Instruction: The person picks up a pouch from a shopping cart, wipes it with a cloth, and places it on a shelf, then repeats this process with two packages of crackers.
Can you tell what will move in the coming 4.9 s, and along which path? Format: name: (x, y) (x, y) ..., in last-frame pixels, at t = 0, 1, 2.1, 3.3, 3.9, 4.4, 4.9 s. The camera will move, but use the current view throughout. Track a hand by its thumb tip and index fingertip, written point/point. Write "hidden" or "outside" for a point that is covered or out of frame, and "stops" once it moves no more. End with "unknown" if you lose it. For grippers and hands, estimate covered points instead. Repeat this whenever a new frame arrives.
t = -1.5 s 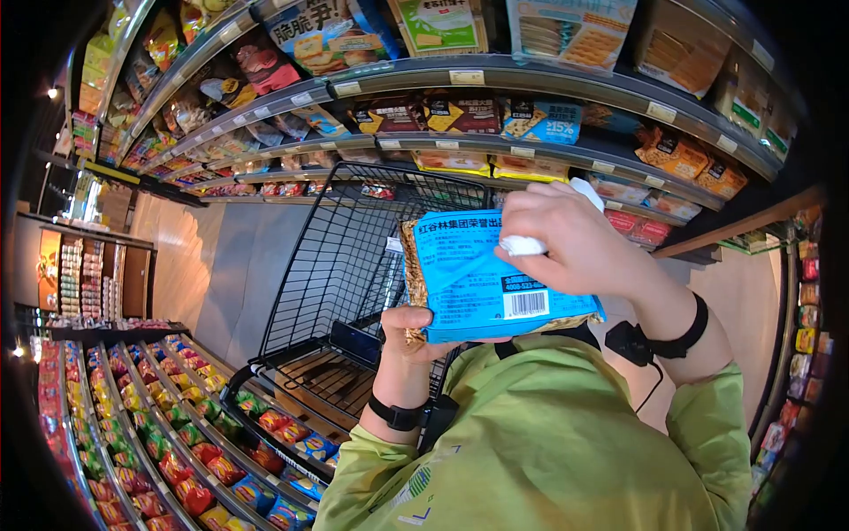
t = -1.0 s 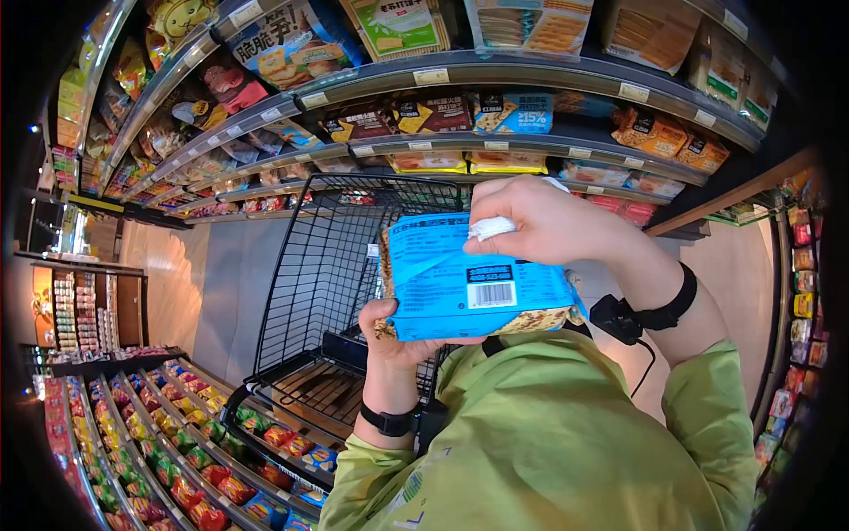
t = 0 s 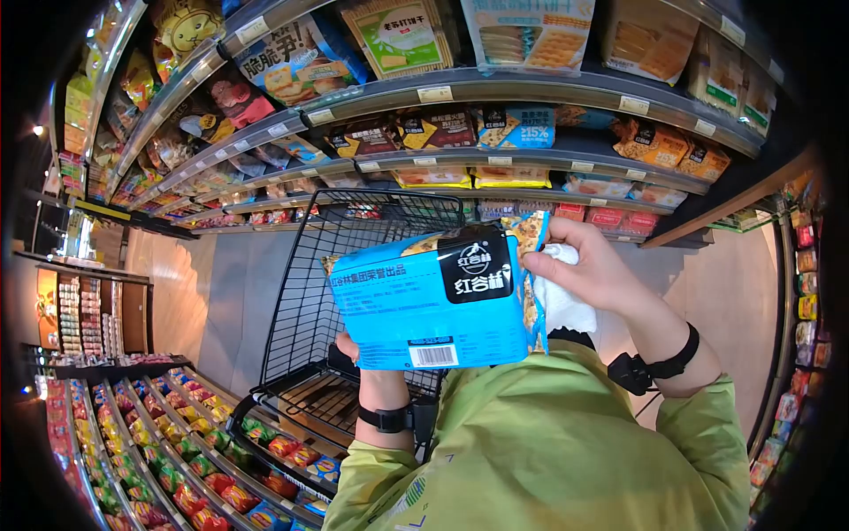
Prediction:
blue cracker package: (435, 295) (474, 265) (472, 273) (466, 252) (368, 253) (370, 261) (382, 264)
white cloth: (568, 295) (571, 271) (580, 291) (541, 281) (529, 297) (512, 322) (508, 321)
left hand: (358, 353)/(372, 276) (385, 297)/(382, 282) (372, 282)/(385, 275) (472, 314)/(407, 254) (381, 300)/(380, 261) (359, 310)/(387, 259) (348, 308)/(382, 255)
right hand: (528, 268)/(526, 255) (572, 212)/(569, 212) (562, 216)/(554, 215) (534, 208)/(517, 196) (508, 245)/(515, 239) (481, 271)/(490, 266) (483, 273)/(492, 270)

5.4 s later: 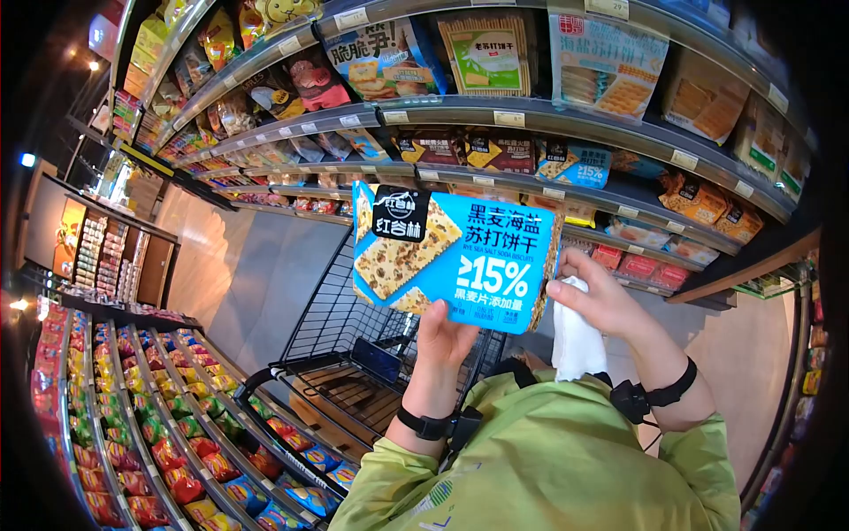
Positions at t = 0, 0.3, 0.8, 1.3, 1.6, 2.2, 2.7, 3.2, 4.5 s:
blue cracker package: (454, 256) (461, 269) (490, 271) (522, 256) (515, 266) (511, 268) (505, 266) (518, 265) (517, 266)
white cloth: (576, 335) (568, 339) (573, 335) (592, 320) (571, 330) (563, 333) (557, 331) stops
left hand: (439, 304)/(461, 261) (454, 318)/(463, 271) (420, 307)/(427, 260) (428, 291)/(426, 261) (446, 290)/(428, 253) (459, 282)/(430, 236) (447, 279)/(432, 240) unknown
right hand: (549, 289)/(549, 272) (544, 299)/(542, 253) (564, 303)/(562, 243) (594, 280)/(596, 239) (579, 309)/(601, 251) (585, 306)/(602, 255) (579, 305)/(599, 256) (576, 309)/(600, 257) (572, 312)/(599, 264)

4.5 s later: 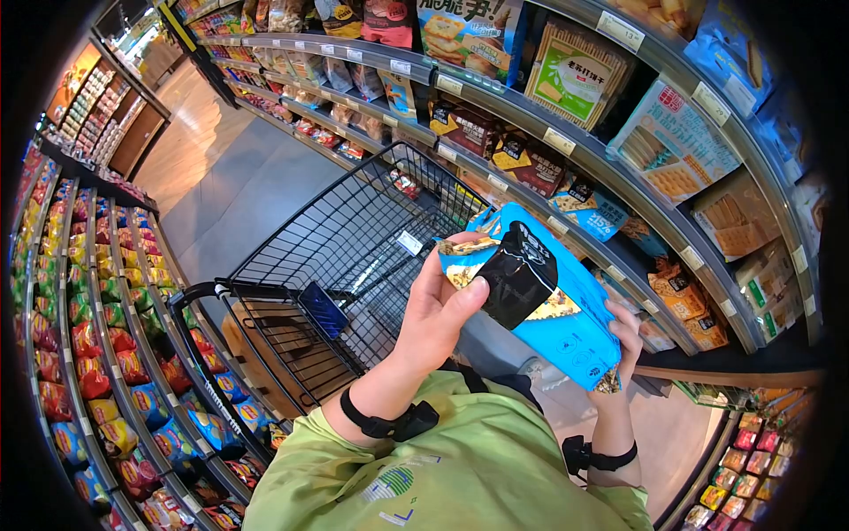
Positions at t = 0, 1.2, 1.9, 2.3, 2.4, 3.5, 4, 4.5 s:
blue cracker package: (533, 292) (534, 275) (547, 252) (548, 253) (554, 254) (562, 281) (565, 279) (560, 272)
white cloth: (544, 374) (586, 394) (572, 376) (574, 377) (574, 378) (582, 392) (591, 389) (590, 378)
right hand: (564, 356)/(612, 326) (607, 333)/(599, 299) (591, 325)/(587, 286) (599, 325)/(593, 292) (607, 324)/(597, 291) (623, 332)/(604, 305) (623, 326)/(606, 306) (622, 316)/(601, 304)

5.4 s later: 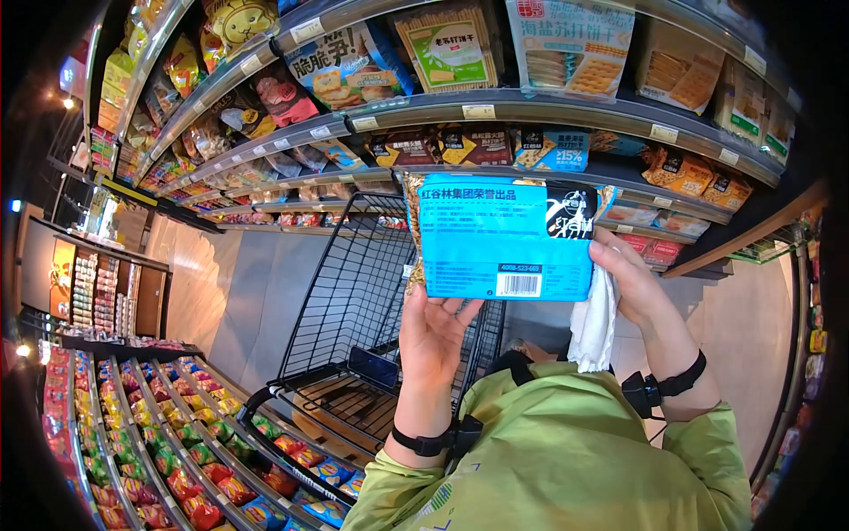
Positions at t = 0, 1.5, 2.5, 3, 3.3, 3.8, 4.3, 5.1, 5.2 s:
blue cracker package: (503, 236) (517, 260) (533, 259) (530, 250) (527, 267) (526, 273) (500, 264) (598, 301) (611, 293)
white cloth: (594, 319) (599, 320) (604, 317) (589, 309) (587, 321) (637, 248) (606, 292) (637, 346) (641, 344)
left hand: (411, 286)/(440, 263) (427, 289)/(454, 278) (457, 327)/(456, 271) (453, 321)/(451, 268) (457, 310)/(458, 274) (436, 287)/(461, 269) (458, 297)/(448, 267) (593, 325)/(596, 265) (607, 319)/(605, 250)
right hand: (593, 243)/(571, 233) (599, 242)/(583, 254) (610, 252)/(591, 239) (598, 270)/(602, 227) (586, 291)/(596, 241) (595, 285)/(590, 286) (596, 281)/(591, 249) (613, 317)/(605, 281) (623, 313)/(620, 277)

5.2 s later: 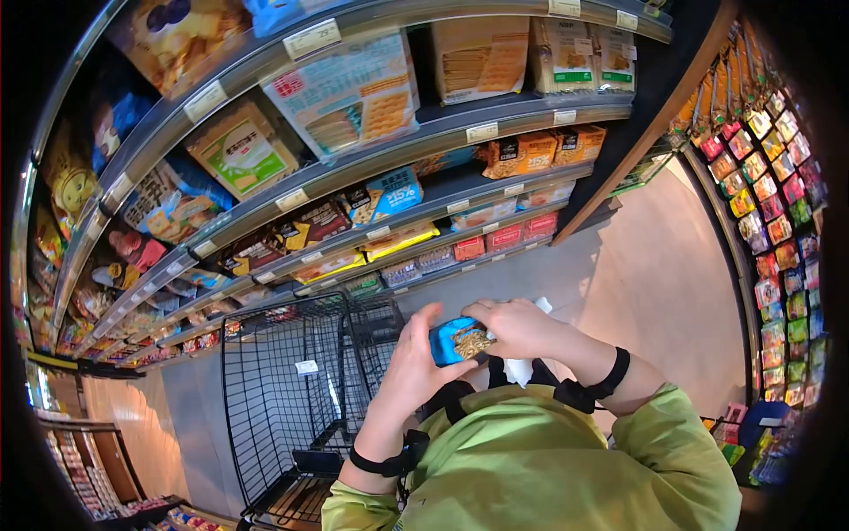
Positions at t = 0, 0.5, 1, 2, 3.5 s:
blue cracker package: (460, 341) (481, 235) (465, 168) (465, 172) (473, 164)
white cloth: (521, 365) (543, 266) (519, 199) (500, 194) (560, 170)
left hand: (468, 366)/(435, 305) (450, 261)/(425, 237) (447, 193)/(429, 175) (447, 183)/(424, 174) (453, 230)/(445, 220)
right hand: (488, 345)/(470, 314) (521, 245)/(513, 223) (494, 166)/(499, 172) (488, 162)/(489, 171) (547, 156)/(551, 152)

